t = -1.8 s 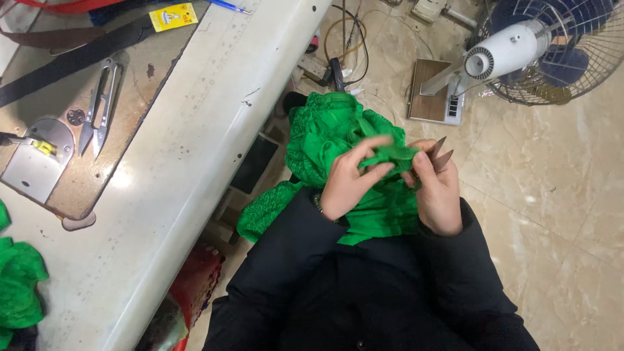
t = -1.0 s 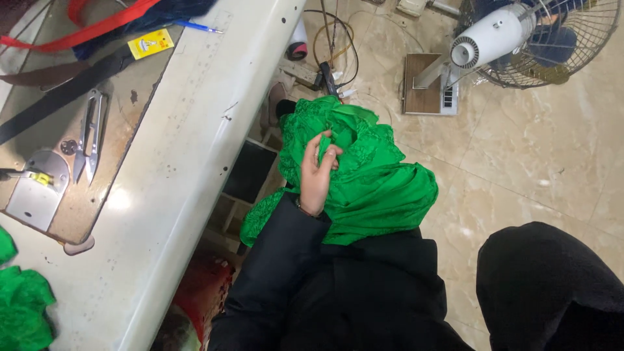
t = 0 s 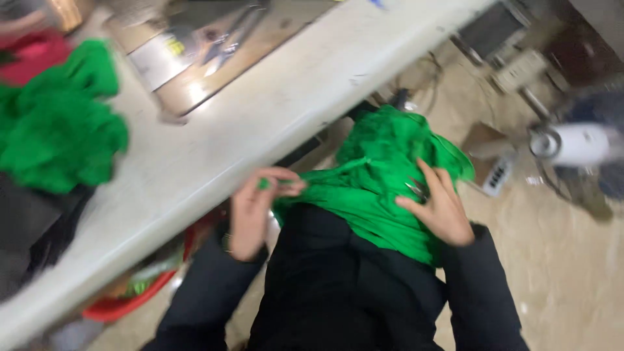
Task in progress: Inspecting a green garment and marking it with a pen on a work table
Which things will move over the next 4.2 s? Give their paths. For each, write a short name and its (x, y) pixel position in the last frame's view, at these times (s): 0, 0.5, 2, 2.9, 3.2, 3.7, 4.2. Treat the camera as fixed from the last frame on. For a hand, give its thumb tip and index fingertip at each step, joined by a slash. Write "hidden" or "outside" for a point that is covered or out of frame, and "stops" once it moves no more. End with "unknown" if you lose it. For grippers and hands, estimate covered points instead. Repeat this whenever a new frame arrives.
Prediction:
green patterned garment: (385, 185) (387, 183) (456, 160) outside outside outside outside
metal thread snips: (419, 190) (431, 212) hidden outside outside outside outside
small green fabric strip: (310, 177) outside hidden hidden hidden hidden hidden
left hand: (273, 179)/(291, 178) outside (422, 185)/(403, 175) outside outside outside outside
right hand: (399, 202)/(420, 160) (409, 230)/(434, 178) (561, 145)/(558, 148) outside outside outside outside

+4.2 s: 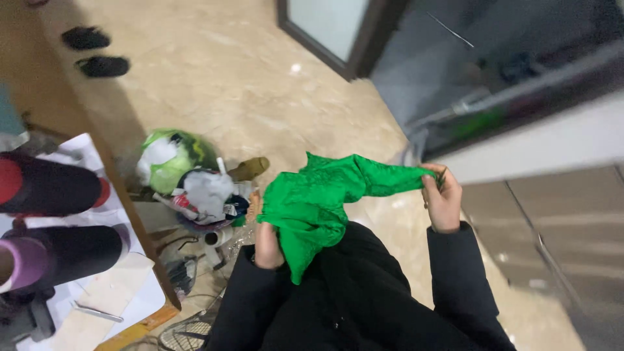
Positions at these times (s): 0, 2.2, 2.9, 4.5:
green patterned garment: (314, 200) outside outside outside
metal thread snips: (440, 181) outside outside hidden
left hand: (285, 206)/(293, 192) outside outside outside
right hand: (425, 177)/(422, 168) outside outside outside

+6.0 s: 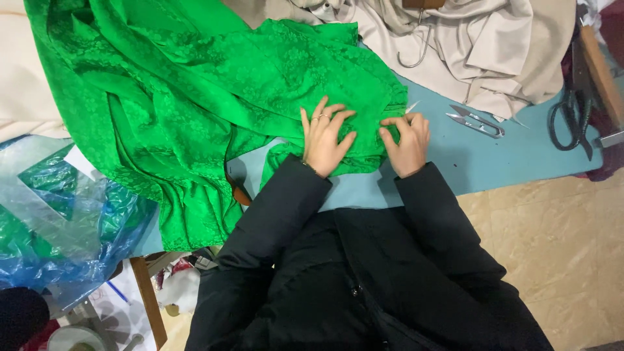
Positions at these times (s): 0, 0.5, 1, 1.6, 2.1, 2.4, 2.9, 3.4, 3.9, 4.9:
green patterned garment: (205, 93) (205, 93) (202, 101) (206, 114) (204, 111) (206, 96) (169, 133) (166, 118) (217, 118) (209, 108)
beige triangular fabric scrap: hidden hidden (371, 101) (371, 101) (371, 101) (371, 101) (371, 101) (371, 101) (386, 103) (411, 107)
left hand: (355, 138)/(354, 116) (375, 133)/(375, 121) (307, 127)/(311, 121) (263, 140)/(266, 135) (257, 143)/(258, 141) (223, 164)/(227, 165) (62, 100)/(74, 121) (207, 166)/(207, 148) (312, 179)/(317, 179) (344, 153)/(329, 121)
right hand: (382, 130)/(385, 125) (377, 129)/(380, 128) (365, 145)/(373, 137) (361, 121)/(365, 104) (360, 105)/(358, 99) (363, 123)/(373, 116) (295, 18)/(292, 25) unknown

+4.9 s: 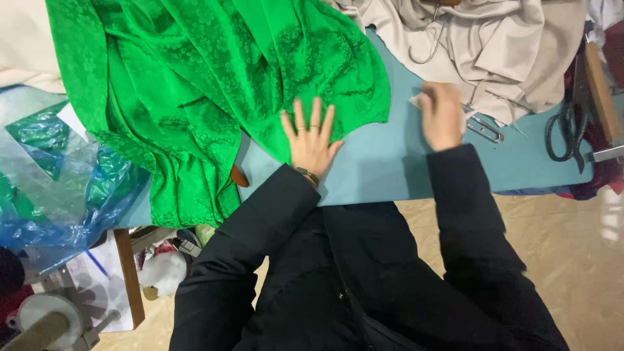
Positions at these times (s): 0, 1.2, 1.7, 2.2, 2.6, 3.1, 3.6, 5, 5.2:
green patterned garment: (215, 78) (204, 69) (204, 68) (204, 73) (209, 81) (212, 87) (215, 91) (190, 64) (193, 60)
beige triangular fabric scrap: (417, 100) (435, 104) stops
left hand: (346, 141)/(335, 105) (323, 85)/(315, 86) (342, 135)/(350, 125) (296, 113)/(296, 89) (309, 142)/(301, 115) (259, 137)/(259, 126) (237, 128)/(250, 119) (353, 133)/(363, 118) (358, 118)/(368, 105)
right hand: (429, 93)/(428, 82) (391, 89)/(396, 88) (390, 97)/(397, 95) (374, 104)/(365, 97) (341, 113)/(325, 103) (341, 134)/(332, 128) (314, 162)/(312, 156) (393, 114)/(395, 107) (389, 101)/(397, 95)

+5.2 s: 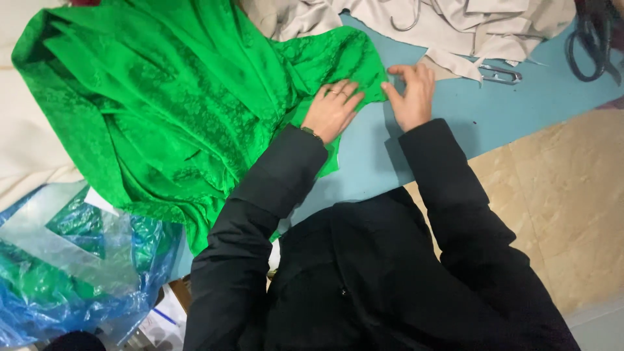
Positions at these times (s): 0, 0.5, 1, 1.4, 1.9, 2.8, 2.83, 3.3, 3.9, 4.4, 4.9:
left hand: (357, 111)/(364, 95) (357, 115)/(369, 93) (359, 114)/(369, 91) (358, 112)/(361, 81) (357, 113)/(359, 81) (358, 112)/(360, 78) (358, 112)/(360, 78) (358, 112)/(360, 79) (357, 112)/(366, 86) (370, 93)/(367, 92) (364, 90)/(366, 90)
right hand: (384, 84)/(390, 75) (375, 81)/(378, 90) (383, 86)/(389, 87) (385, 84)/(385, 80) (373, 79)/(383, 76) (382, 75)/(389, 63) (383, 76)/(388, 63) (384, 82)/(388, 68) (378, 102)/(391, 99) (371, 106)/(374, 97) (379, 101)/(380, 95)

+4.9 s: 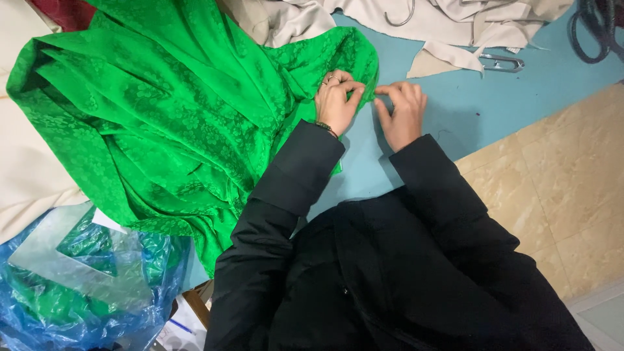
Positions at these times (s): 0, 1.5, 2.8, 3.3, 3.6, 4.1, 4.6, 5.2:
green patterned garment: (178, 125) (197, 136) (193, 136) (188, 134) stops
left hand: (362, 90)/(363, 89) (321, 157)/(317, 136) (330, 133)/(332, 132) (330, 132)/(331, 130) (330, 133)/(332, 130) (330, 133)/(331, 130) (332, 132)/(332, 132) (338, 144)/(333, 133)
right hand: (378, 100)/(377, 94) (356, 103)/(362, 99) (340, 120)/(343, 117) (355, 100)/(361, 97) (349, 96)/(356, 92) (349, 93)/(355, 92) (352, 87)/(353, 80) (348, 87)/(357, 82)

